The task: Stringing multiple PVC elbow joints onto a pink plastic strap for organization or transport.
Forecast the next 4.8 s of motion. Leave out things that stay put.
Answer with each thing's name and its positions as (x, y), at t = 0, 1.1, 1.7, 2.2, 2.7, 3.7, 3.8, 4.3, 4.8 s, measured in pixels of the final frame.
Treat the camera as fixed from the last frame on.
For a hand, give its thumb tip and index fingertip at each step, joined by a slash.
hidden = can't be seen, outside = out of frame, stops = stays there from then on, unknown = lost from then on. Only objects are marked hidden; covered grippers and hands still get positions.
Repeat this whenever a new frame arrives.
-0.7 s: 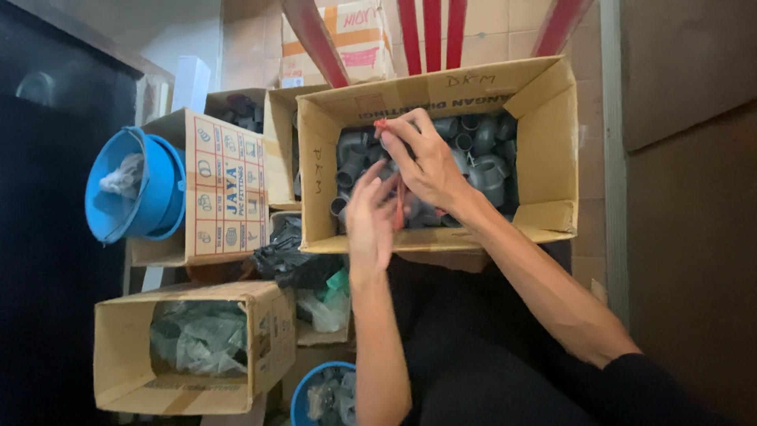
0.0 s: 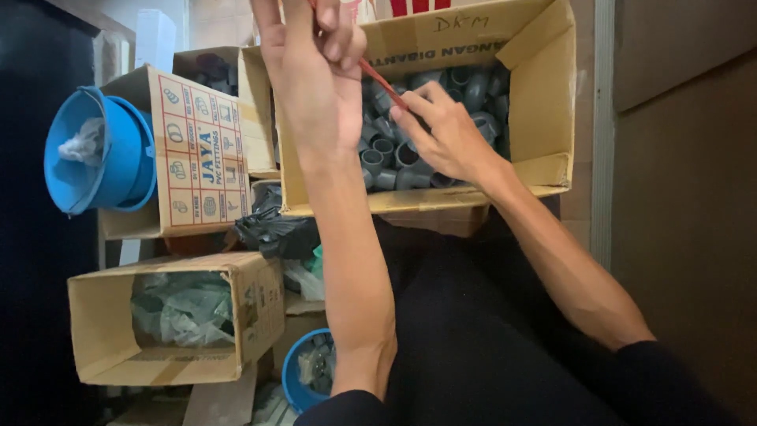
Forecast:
pink plastic strap: (371, 73) (272, 102) (328, 93) (365, 97) (374, 104) (390, 75) (392, 69) (407, 88) (372, 79)
gray PVC elbow joint: hidden (332, 107) (375, 68) (419, 30) (419, 42) (384, 80) (384, 84) (397, 83) hidden
left hand: outside (296, 138)/(315, 135) (314, 135)/(342, 135) (346, 138)/(351, 132) (356, 129)/(361, 126) (396, 137)/(394, 107) (400, 138)/(396, 121) (403, 131)/(392, 112) (394, 80)/(378, 73)
right hand: (398, 114)/(392, 107) (328, 123)/(343, 114) (378, 56)/(385, 65) (419, 33)/(437, 20) (416, 54)/(432, 35) (382, 92)/(379, 44) (377, 99)/(378, 50) (408, 34)/(390, 37) (391, 94)/(391, 86)

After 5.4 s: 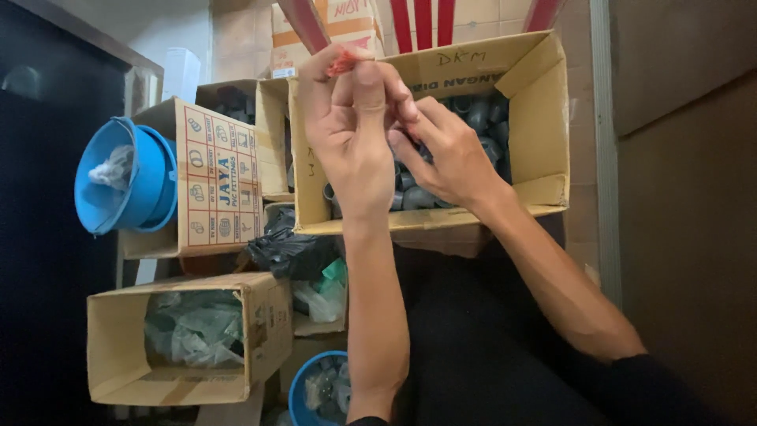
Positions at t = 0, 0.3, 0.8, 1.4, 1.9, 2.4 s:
pink plastic strap: (355, 65) (394, 80) (308, 138) (287, 160) (291, 153) (367, 132)
gray PVC elbow joint: hidden hidden (396, 174) (361, 197) (357, 194) (374, 201)
left hand: (367, 73)/(365, 60) (355, 85)/(351, 43) (339, 148)/(347, 140) (313, 171)/(318, 162) (313, 169)/(321, 158) (350, 161)/(355, 154)
right hand: (393, 134)/(400, 122) (423, 119)/(424, 131) (378, 194)/(380, 157) (350, 151)/(356, 142) (357, 180)/(348, 158) (397, 86)/(403, 73)

